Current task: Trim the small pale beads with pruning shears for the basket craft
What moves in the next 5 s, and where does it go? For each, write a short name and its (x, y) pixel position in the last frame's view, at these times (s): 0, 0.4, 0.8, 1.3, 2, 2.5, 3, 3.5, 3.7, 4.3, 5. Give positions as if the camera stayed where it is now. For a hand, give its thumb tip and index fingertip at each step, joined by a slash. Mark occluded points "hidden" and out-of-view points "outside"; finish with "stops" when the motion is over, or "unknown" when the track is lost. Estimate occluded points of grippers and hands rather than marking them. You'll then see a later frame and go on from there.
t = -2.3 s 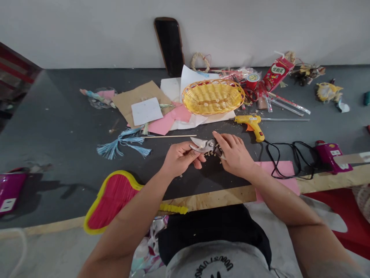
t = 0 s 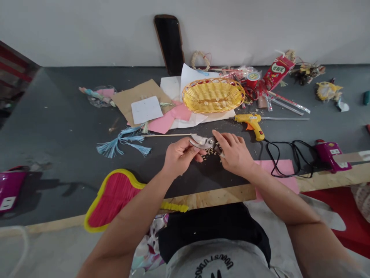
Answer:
small pale bead: hidden hidden hidden hidden (195, 136) hidden hidden hidden hidden hidden (186, 132)
left hand: (203, 145)/(201, 151) (204, 147)/(201, 152) (205, 146)/(202, 151) (198, 140)/(196, 146) (199, 141)/(195, 142) (205, 144)/(198, 145) (206, 145)/(200, 148) (205, 146)/(200, 150) (204, 146)/(200, 151) (204, 147)/(200, 152) (192, 132)/(189, 135)
right hand: (222, 153)/(212, 132) (223, 152)/(212, 134) (226, 155)/(212, 136) (225, 150)/(216, 133) (220, 149)/(217, 140) (215, 150)/(215, 141) (214, 150)/(212, 131) (218, 152)/(211, 131) (217, 153)/(210, 131) (220, 155)/(211, 135) (218, 147)/(213, 135)

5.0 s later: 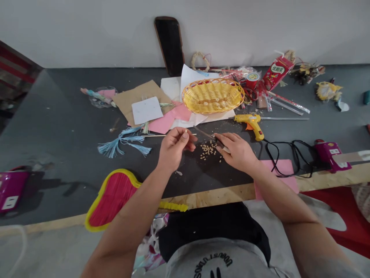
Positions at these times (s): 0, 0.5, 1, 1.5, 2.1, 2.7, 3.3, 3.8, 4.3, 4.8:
red-handled pruning shears: (215, 140) (251, 119) (242, 129) (212, 137) (227, 123) (210, 136) (208, 136) (210, 139) stops
small pale bead: (186, 132) (193, 134) (192, 133) (194, 134) (195, 136) (188, 131) hidden hidden hidden hidden
left hand: (192, 132)/(189, 135) (198, 135)/(193, 137) (197, 135)/(196, 133) (198, 137)/(196, 138) (199, 139)/(197, 142) (192, 135)/(190, 136) (196, 138)/(194, 141) (197, 140)/(195, 147) stops
right hand: (218, 147)/(213, 135) (244, 129)/(243, 133) (239, 142)/(238, 140) (215, 144)/(222, 148) (231, 138)/(227, 137) (225, 150)/(216, 140) (222, 150)/(214, 141) (219, 151)/(215, 131) (221, 150)/(215, 130) (224, 153)/(215, 134)

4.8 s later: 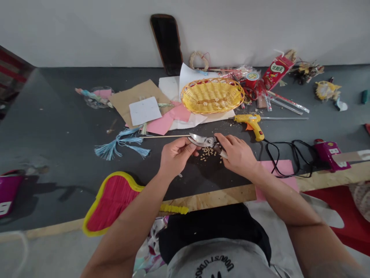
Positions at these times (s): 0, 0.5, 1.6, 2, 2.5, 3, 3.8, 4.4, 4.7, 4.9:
right hand: (224, 153)/(215, 135) (222, 152)/(215, 129) (223, 152)/(215, 132) (222, 153)/(214, 132) (223, 152)/(215, 133) (221, 153)/(213, 131) (222, 153)/(213, 135) (221, 151)/(214, 144) (219, 151)/(213, 141) (217, 151)/(213, 142)

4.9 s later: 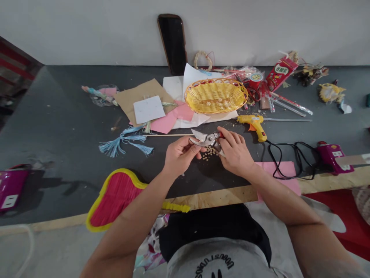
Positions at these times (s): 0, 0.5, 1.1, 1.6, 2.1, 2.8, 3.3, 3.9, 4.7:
left hand: (205, 144)/(201, 147) (204, 145)/(202, 149) (203, 147)/(203, 152) (204, 146)/(202, 153) (203, 145)/(203, 153) (204, 145)/(204, 151) (204, 145)/(203, 150) (203, 145)/(205, 151) (201, 147)/(204, 154)
right hand: (219, 151)/(215, 141) (220, 152)/(214, 132) (224, 156)/(212, 135) (223, 154)/(213, 132) (224, 156)/(213, 135) (224, 153)/(214, 131) (223, 151)/(216, 138) (222, 153)/(212, 134) (223, 154)/(211, 133)

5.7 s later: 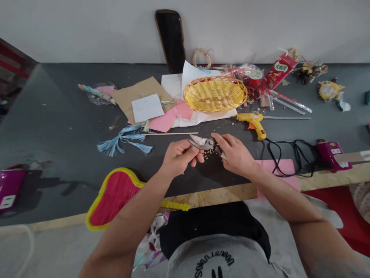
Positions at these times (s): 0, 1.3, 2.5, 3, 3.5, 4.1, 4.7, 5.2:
right hand: (223, 154)/(210, 135) (219, 151)/(212, 128) (220, 153)/(212, 129) (223, 153)/(215, 144) (219, 151)/(214, 143) (220, 153)/(212, 131) (222, 154)/(212, 134) (222, 153)/(213, 130)

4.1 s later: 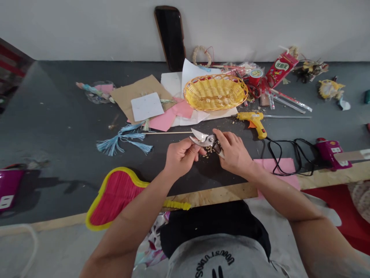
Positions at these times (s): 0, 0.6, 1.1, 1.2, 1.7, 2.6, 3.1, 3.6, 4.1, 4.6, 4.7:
red-handled pruning shears: (210, 140) (211, 141) (211, 139) (210, 141) (211, 139) (218, 138) (251, 115) (252, 115) (258, 117) (213, 135) (212, 135)
left hand: (202, 143)/(203, 153) (202, 144)/(203, 154) (202, 143)/(204, 151) (202, 144)/(205, 152) (197, 138)/(197, 142) (202, 139)/(201, 143) (200, 136)/(199, 134) (200, 136)/(197, 135) (199, 135)/(196, 134) (197, 138)/(197, 137) (198, 139)/(197, 138)
right hand: (220, 152)/(213, 130) (222, 153)/(212, 133) (222, 152)/(213, 129) (222, 152)/(213, 131) (222, 152)/(212, 133) (225, 155)/(219, 150) (249, 134)/(251, 133) (238, 130)/(238, 128) (236, 140)/(233, 129) (222, 147)/(219, 136) (222, 147)/(219, 137)

